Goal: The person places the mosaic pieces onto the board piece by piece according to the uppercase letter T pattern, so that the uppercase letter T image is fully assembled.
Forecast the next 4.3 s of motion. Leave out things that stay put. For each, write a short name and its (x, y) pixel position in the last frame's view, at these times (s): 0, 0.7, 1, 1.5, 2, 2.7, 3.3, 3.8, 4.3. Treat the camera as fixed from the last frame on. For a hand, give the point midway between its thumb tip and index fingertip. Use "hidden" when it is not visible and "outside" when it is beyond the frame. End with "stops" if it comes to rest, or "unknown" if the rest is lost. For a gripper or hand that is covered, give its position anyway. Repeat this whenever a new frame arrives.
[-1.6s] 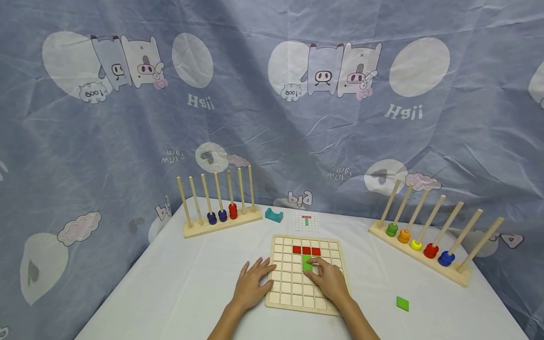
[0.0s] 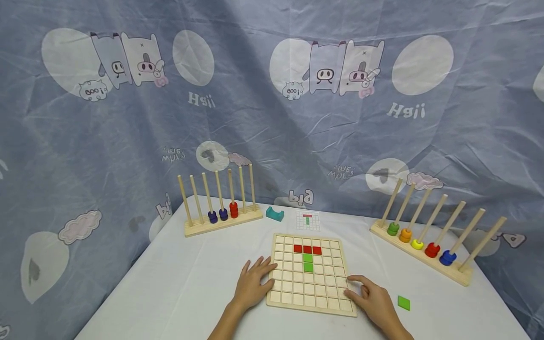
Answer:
green square mosaic tile: (404, 303) (404, 303) (409, 303) (409, 302) (409, 302) (408, 299) (409, 299) (409, 299) (397, 295)
right hand: (351, 285) (397, 298) (409, 301) (415, 304) (418, 306) (414, 299) (415, 300) (415, 300) (401, 295)

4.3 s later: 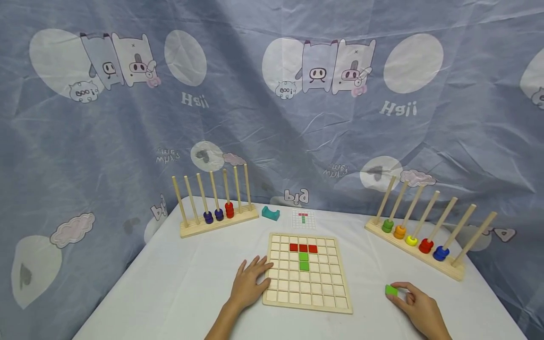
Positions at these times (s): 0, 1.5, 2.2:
green square mosaic tile: (391, 291) (305, 273) hidden
right hand: (396, 291) (309, 274) unknown

